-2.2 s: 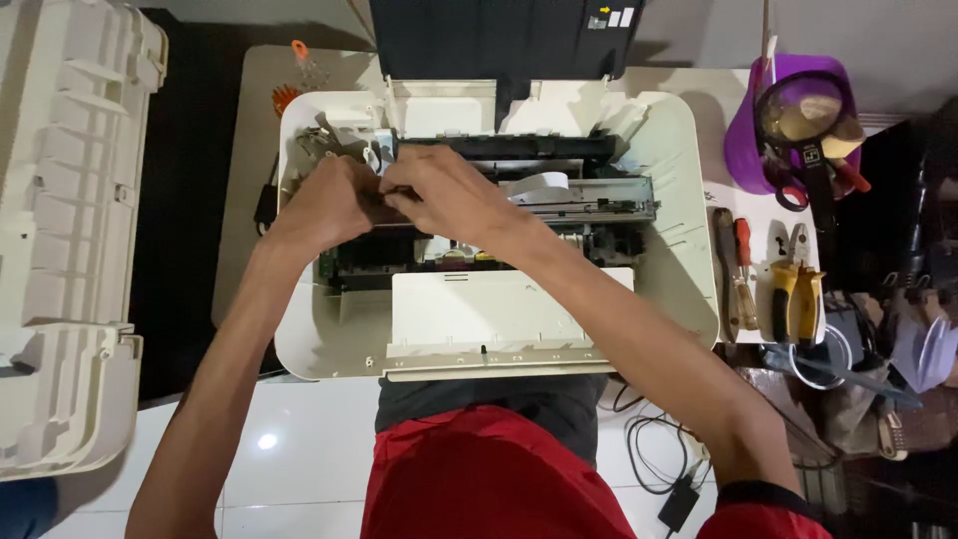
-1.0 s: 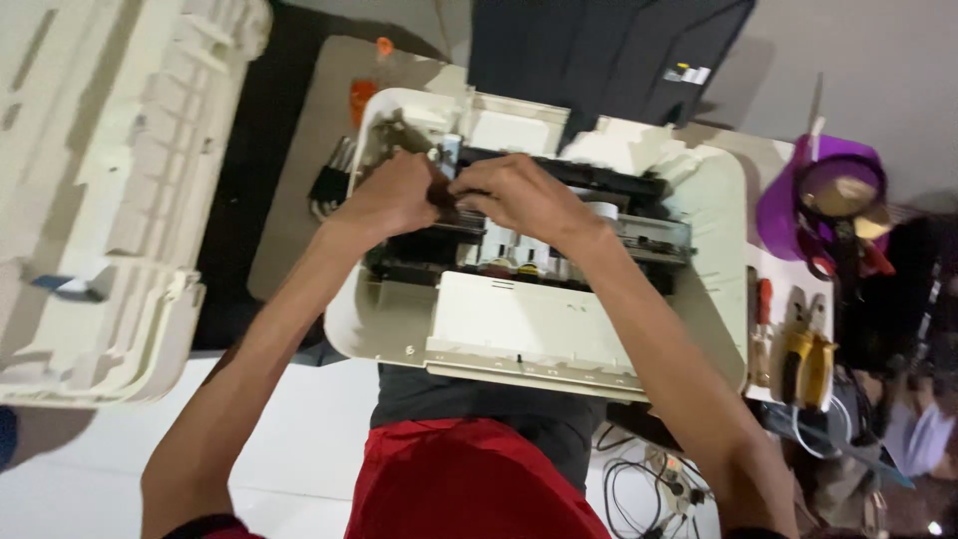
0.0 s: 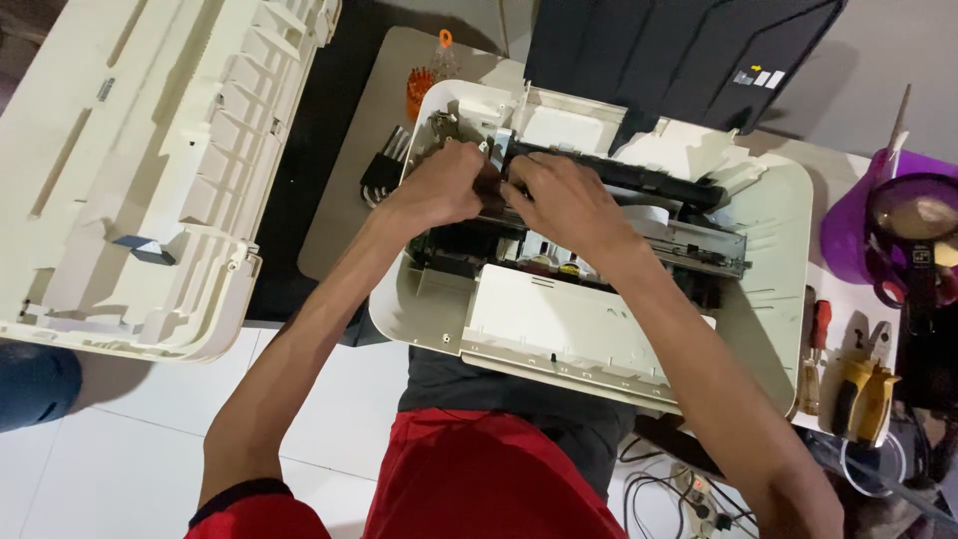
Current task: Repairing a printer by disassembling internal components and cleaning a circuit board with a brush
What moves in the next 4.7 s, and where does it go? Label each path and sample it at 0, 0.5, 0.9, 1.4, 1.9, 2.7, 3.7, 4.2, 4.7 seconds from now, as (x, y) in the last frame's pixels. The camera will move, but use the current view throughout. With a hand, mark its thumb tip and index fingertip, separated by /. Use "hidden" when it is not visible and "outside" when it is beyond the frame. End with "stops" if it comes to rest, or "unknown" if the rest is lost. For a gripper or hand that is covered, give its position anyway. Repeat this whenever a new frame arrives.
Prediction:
left hand: (473, 199)/(471, 184) (478, 198)/(477, 187) (483, 203)/(480, 187) (488, 203)/(479, 185) (486, 204)/(480, 188) (476, 205)/(472, 197) (506, 210)/(477, 191) (497, 207)/(478, 200) (497, 211)/(482, 195)
right hand: (506, 187)/(512, 176) (498, 194)/(502, 188) (517, 195)/(488, 192) (522, 196)/(492, 194) (502, 199)/(496, 196) (506, 176)/(508, 160) (512, 187)/(503, 180) (505, 189)/(499, 176) (500, 188)/(506, 181)

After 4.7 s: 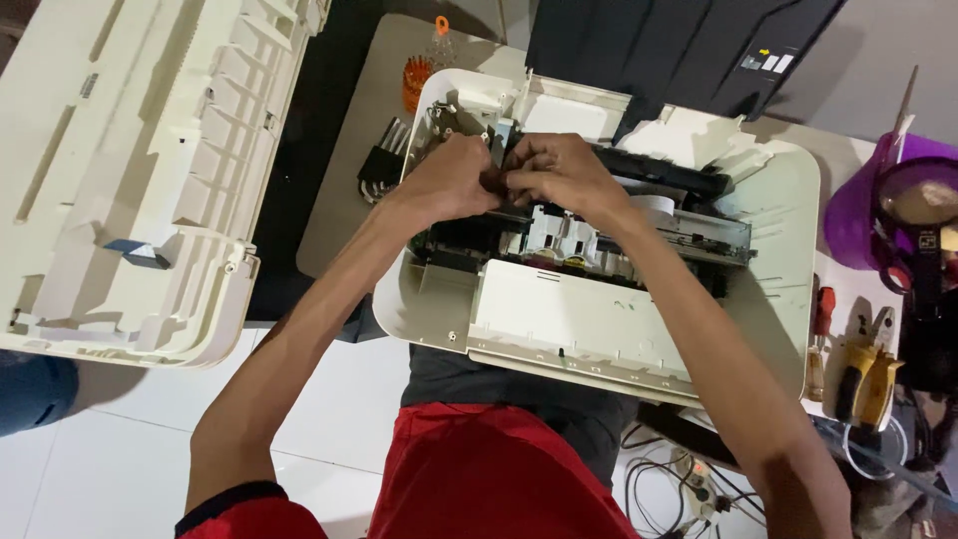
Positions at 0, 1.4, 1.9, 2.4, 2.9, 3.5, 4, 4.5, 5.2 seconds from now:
left hand: (496, 204)/(480, 188) (492, 196)/(475, 195) (478, 192)/(477, 183) (487, 191)/(484, 182) (494, 195)/(484, 183) (479, 196)/(481, 182) (479, 201)/(478, 194) (485, 196)/(482, 195) (487, 195)/(471, 206)
right hand: (500, 180)/(506, 173) (507, 187)/(513, 183) (501, 183)/(510, 192) (517, 194)/(486, 187) (500, 198)/(486, 196) (494, 191)/(495, 188) (491, 181)/(499, 185) (501, 179)/(503, 185) (512, 190)/(491, 178)

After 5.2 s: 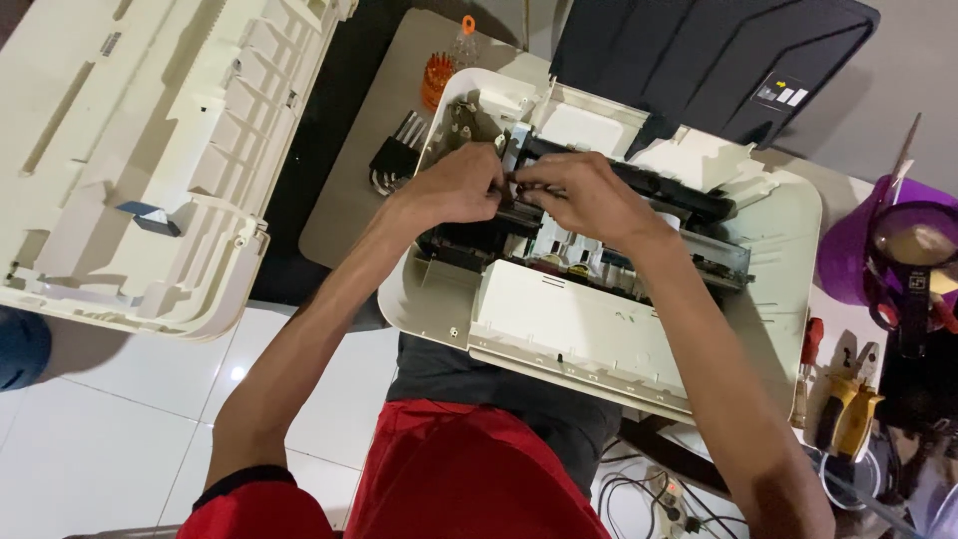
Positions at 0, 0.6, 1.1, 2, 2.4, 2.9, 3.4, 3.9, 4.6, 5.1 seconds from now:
thin translucent encoder strip: (513, 187) (514, 190) (499, 181) (499, 177) (505, 174) (514, 178) (538, 167) (566, 185) (612, 244) (610, 245)
left hand: (499, 196)/(483, 205) (509, 199)/(488, 205) (499, 204)/(487, 202) (505, 199)/(482, 202) (509, 204)/(488, 203) (497, 185)/(496, 183) (529, 169)/(539, 161) (505, 188)/(511, 180) (462, 214)/(478, 174) (457, 208)/(479, 170)
right hand: (528, 192)/(508, 178) (534, 193)/(514, 179) (511, 187)/(520, 185) (523, 189)/(527, 188) (520, 186)/(525, 192) (519, 176)/(526, 159) (551, 168)/(547, 133) (611, 194)/(605, 181) (735, 326)/(736, 318) (728, 328)/(731, 320)

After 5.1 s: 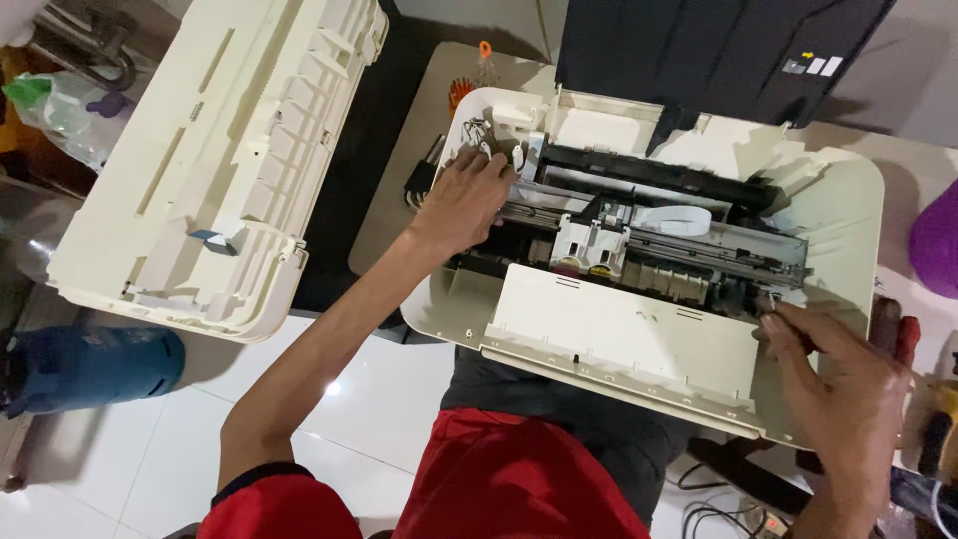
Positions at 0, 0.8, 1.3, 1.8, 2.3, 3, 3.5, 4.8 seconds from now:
thin translucent encoder strip: (636, 240) (670, 249) (671, 242) (669, 237) (669, 224) (543, 190) (532, 184) (549, 188)
left hand: (488, 216)/(505, 178) (538, 239)/(554, 190) unknown
right hand: (770, 320)/(774, 311) (837, 315)/(838, 302) (832, 307)/(829, 296) (827, 307)/(824, 308) (818, 308)/(840, 288) (594, 197)/(582, 191) (559, 184)/(560, 190) (559, 186)/(578, 189)

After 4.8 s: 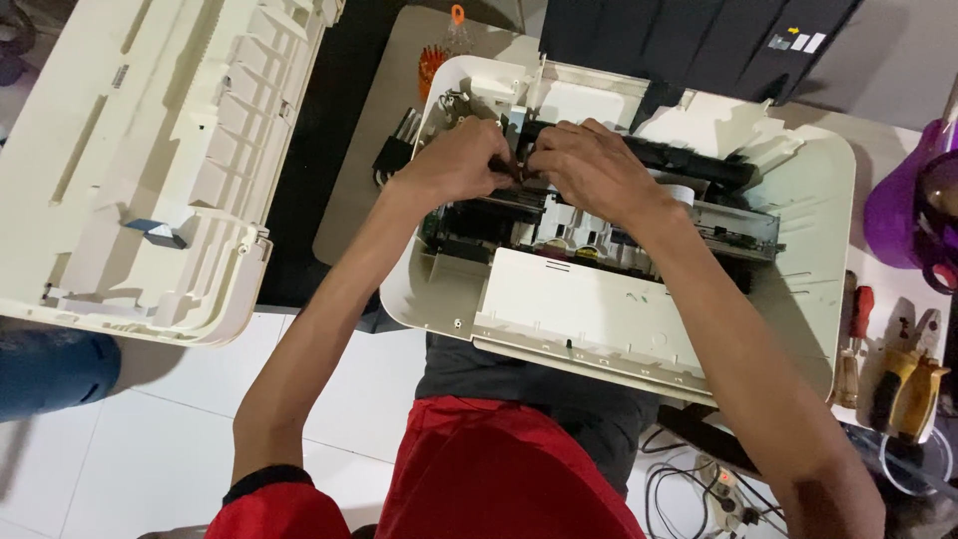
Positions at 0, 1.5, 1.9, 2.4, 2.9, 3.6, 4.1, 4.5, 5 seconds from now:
thin translucent encoder strip: (524, 175) (521, 177) (524, 176) (531, 156) (524, 161) (509, 164) (511, 175) stops
left hand: (516, 186)/(509, 170) (511, 185)/(500, 174) (507, 187)/(501, 174) (515, 172)/(515, 163) (513, 181)/(508, 150) (494, 158)/(507, 148) (493, 165)/(495, 142) (494, 156)/(498, 152) (483, 159)/(490, 162)
right hand: (535, 174)/(554, 176) (535, 173)/(539, 172) (539, 181)/(528, 176) (538, 161)/(537, 139) (529, 152)/(534, 129) (517, 167)/(518, 148) (517, 168)/(511, 154) (519, 178)/(515, 164) (517, 180)/(516, 168)

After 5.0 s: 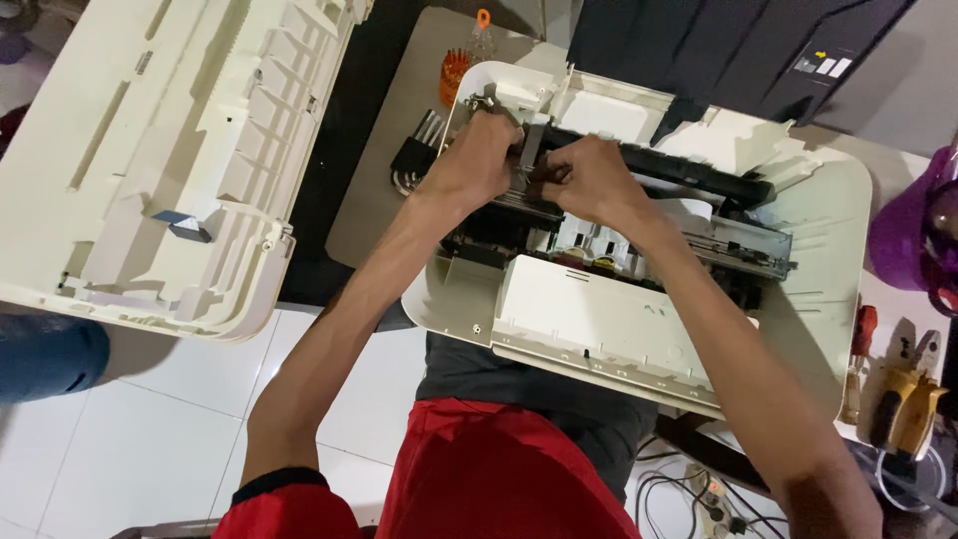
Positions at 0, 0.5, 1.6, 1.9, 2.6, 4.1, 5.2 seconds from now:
left hand: (499, 161)/(505, 164) (507, 163)/(505, 150) (506, 174)/(499, 166) (507, 177)/(497, 174) (517, 181)/(508, 164) (519, 186)/(505, 182) (505, 186)/(489, 186)
right hand: (534, 184)/(534, 171) (534, 181)/(537, 170) (542, 182)/(542, 164) (541, 184)/(547, 168) (543, 186)/(540, 160) (536, 167)/(524, 141) (547, 152)/(551, 151)

